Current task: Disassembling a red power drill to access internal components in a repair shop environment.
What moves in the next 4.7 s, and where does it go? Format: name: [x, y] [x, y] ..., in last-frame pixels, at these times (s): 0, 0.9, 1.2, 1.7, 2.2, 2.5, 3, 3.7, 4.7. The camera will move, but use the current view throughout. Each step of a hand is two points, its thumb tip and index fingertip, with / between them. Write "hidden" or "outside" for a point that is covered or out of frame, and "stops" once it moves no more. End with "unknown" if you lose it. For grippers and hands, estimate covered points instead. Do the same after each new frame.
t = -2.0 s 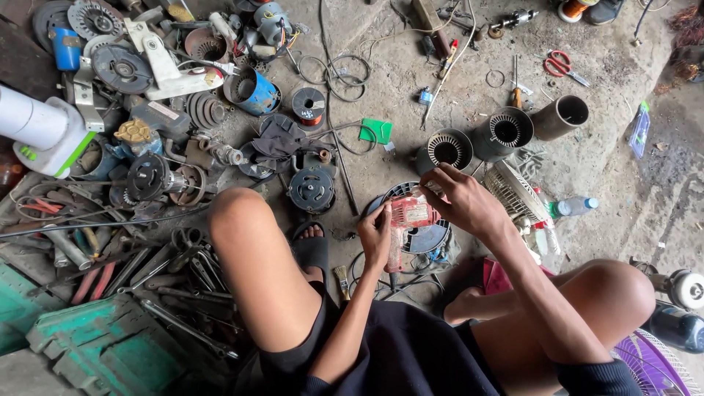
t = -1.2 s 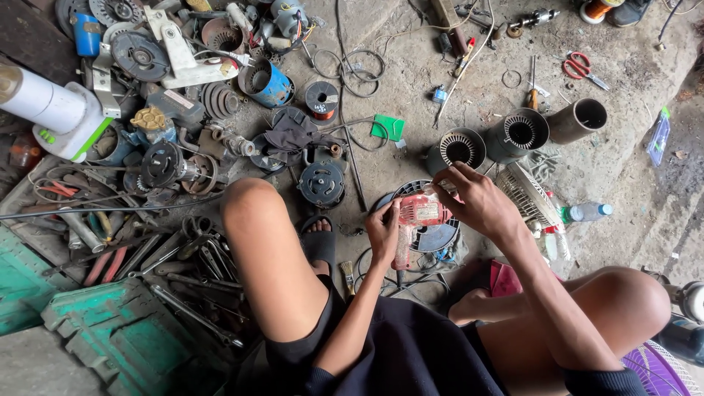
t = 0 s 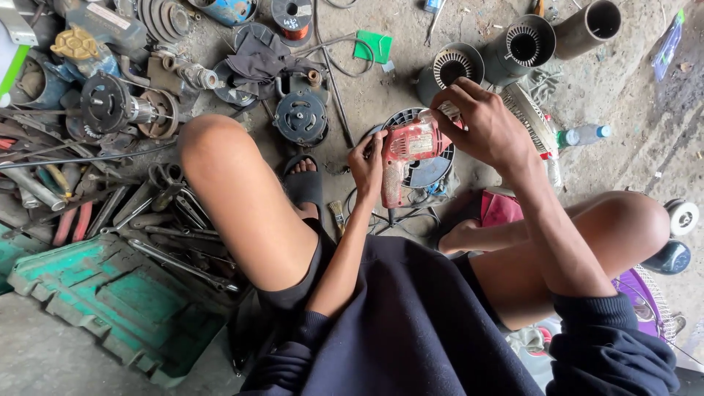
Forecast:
screwdriver with worn reddish handle: [442, 113] [434, 116] [410, 113] [409, 117] [410, 123] [403, 128] [405, 126] [404, 120] [397, 121]
left hand: [380, 135]/[388, 131] [381, 134]/[389, 132] [386, 137]/[389, 130] [394, 136]/[396, 127] [389, 135]/[398, 130] [389, 132]/[400, 129] [387, 132]/[397, 130] [389, 129]/[396, 125] [395, 130]/[395, 124]
right hand: [436, 115]/[437, 106] [432, 122]/[426, 114] [410, 116]/[411, 102] [407, 131]/[401, 102] [418, 128]/[409, 111] [414, 129]/[408, 116] [409, 117]/[414, 92] [412, 120]/[410, 109] [412, 123]/[398, 105]

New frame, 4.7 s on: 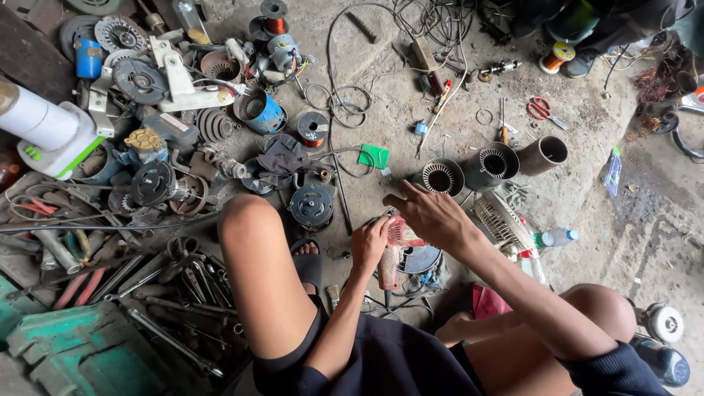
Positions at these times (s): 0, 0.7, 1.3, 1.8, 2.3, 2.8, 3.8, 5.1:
red power drill: [400, 233] [400, 233] [400, 234] [405, 235] [410, 230] [411, 231] stops
screwdriver with worn reddish handle: [392, 210] [393, 210] [396, 207] [400, 206] [446, 208] [478, 232] [478, 255] [461, 224]
left hand: [392, 222]/[391, 217] [392, 222]/[390, 221] [385, 221]/[391, 219] [387, 224]/[390, 221] [389, 221]/[385, 220] [391, 225]/[390, 221] [379, 228]/[382, 228] [408, 238]/[385, 219]
right hand: [403, 212]/[393, 198] [405, 214]/[391, 196] [403, 212]/[401, 199] [406, 203]/[403, 194] [457, 204]/[454, 198] [502, 233]/[499, 221] [494, 257]/[493, 245] [472, 225]/[465, 222]

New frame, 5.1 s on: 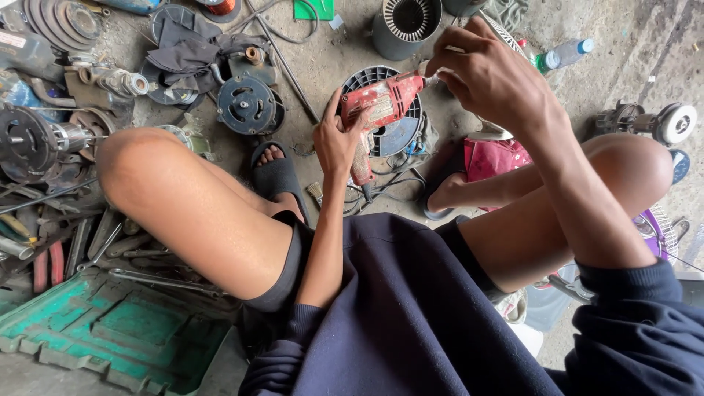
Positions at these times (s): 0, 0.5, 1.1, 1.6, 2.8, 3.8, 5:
red power drill: [376, 105] [379, 105] [380, 102] [378, 104] [394, 106] [388, 113] [393, 106]
screwdriver with worn reddish handle: [431, 79] [413, 71] [420, 67] [413, 72] [427, 59] [416, 75] [418, 65]
left hand: [369, 111]/[336, 90] [368, 112]/[342, 91] [367, 110]/[343, 91] [368, 111]/[343, 91] [415, 87]/[397, 81] [415, 88]/[392, 87] [402, 87]/[390, 91]
right hand: [446, 77]/[436, 75] [419, 60]/[440, 27] [432, 52]/[426, 33] [419, 59]/[435, 24] [416, 63]/[421, 31] [424, 64]/[431, 50] [415, 81]/[420, 42]

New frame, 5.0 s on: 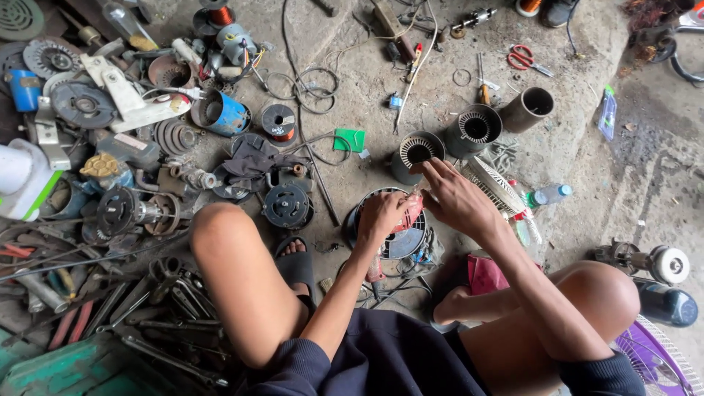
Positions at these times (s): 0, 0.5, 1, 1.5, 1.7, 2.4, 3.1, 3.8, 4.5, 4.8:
screwdriver with worn reddish handle: [420, 187] [418, 190] [421, 193] [423, 187] [419, 186] [423, 187] [425, 189] [424, 188] [435, 183] [438, 181]
right hand: [418, 197]/[422, 172] [422, 189]/[423, 168] [431, 189]/[430, 175] [432, 194]/[428, 178] [428, 192]/[426, 176] [428, 195]/[424, 181] [429, 195]/[426, 180] [430, 193]/[426, 180] [444, 188]/[441, 178] [452, 184]/[451, 176]

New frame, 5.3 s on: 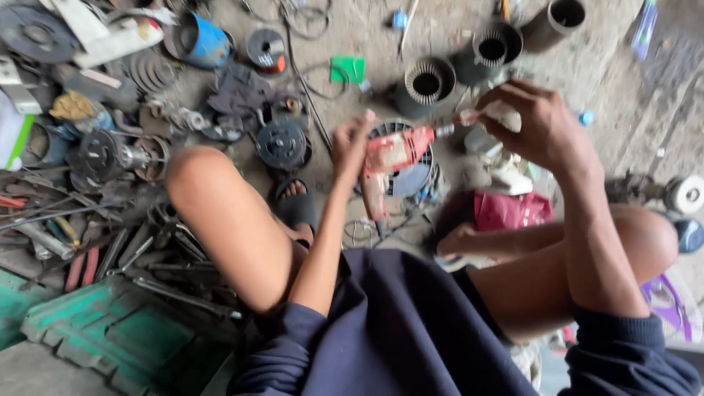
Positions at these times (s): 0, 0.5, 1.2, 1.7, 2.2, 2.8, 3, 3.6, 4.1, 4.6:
red power drill: [393, 152] [392, 149] [388, 151] [387, 151] [382, 150] [379, 147] [377, 148] [374, 148] [382, 150] [382, 153]
screwdriver with worn reddish handle: [468, 117] [434, 127] [432, 126] [425, 125] [422, 121] [426, 120] [428, 123] [426, 117] [431, 123] [426, 125]
left hand: [368, 117]/[374, 129] [365, 141]/[361, 135] [362, 142]/[356, 142] [357, 142]/[356, 143] [357, 141]/[357, 148] [352, 135]/[350, 136] [354, 134]/[350, 135] [352, 135]/[350, 136] [357, 137]/[353, 139] [359, 138]/[356, 138]
right hand: [484, 119]/[480, 107] [452, 130]/[446, 118] [445, 132]/[444, 119] [439, 133]/[437, 115] [436, 128]/[432, 111] [442, 129]/[434, 117] [442, 129]/[435, 116] [441, 122]/[440, 102] [445, 128]/[438, 118] [438, 131]/[433, 119]

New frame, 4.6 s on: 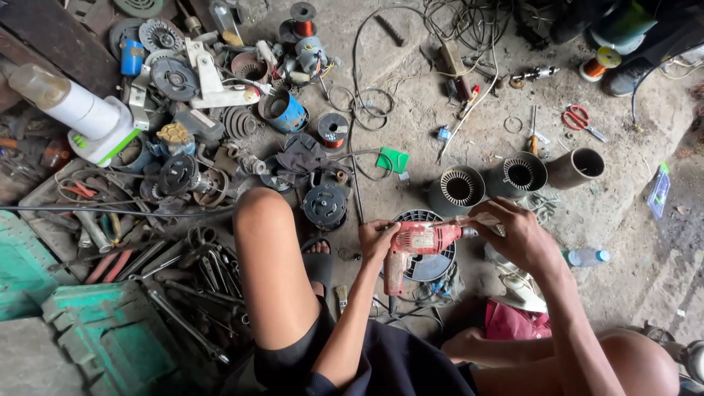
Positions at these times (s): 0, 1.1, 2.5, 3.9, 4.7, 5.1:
red power drill: [418, 239] [423, 233] [414, 236] [415, 223] [408, 229] [407, 232]
screwdriver with worn reddish handle: [464, 220] [459, 212] [459, 215] [425, 226] [410, 234] [409, 240]
left hand: [399, 223]/[395, 223] [398, 219]/[399, 220] [369, 220]/[366, 225] [396, 244]/[395, 242] [399, 243]/[395, 251] [403, 242]/[398, 252]
right hand: [474, 227]/[471, 216] [474, 219]/[468, 208] [470, 222]/[469, 208] [431, 229]/[429, 218] [412, 231]/[441, 238] [411, 238]/[437, 249]

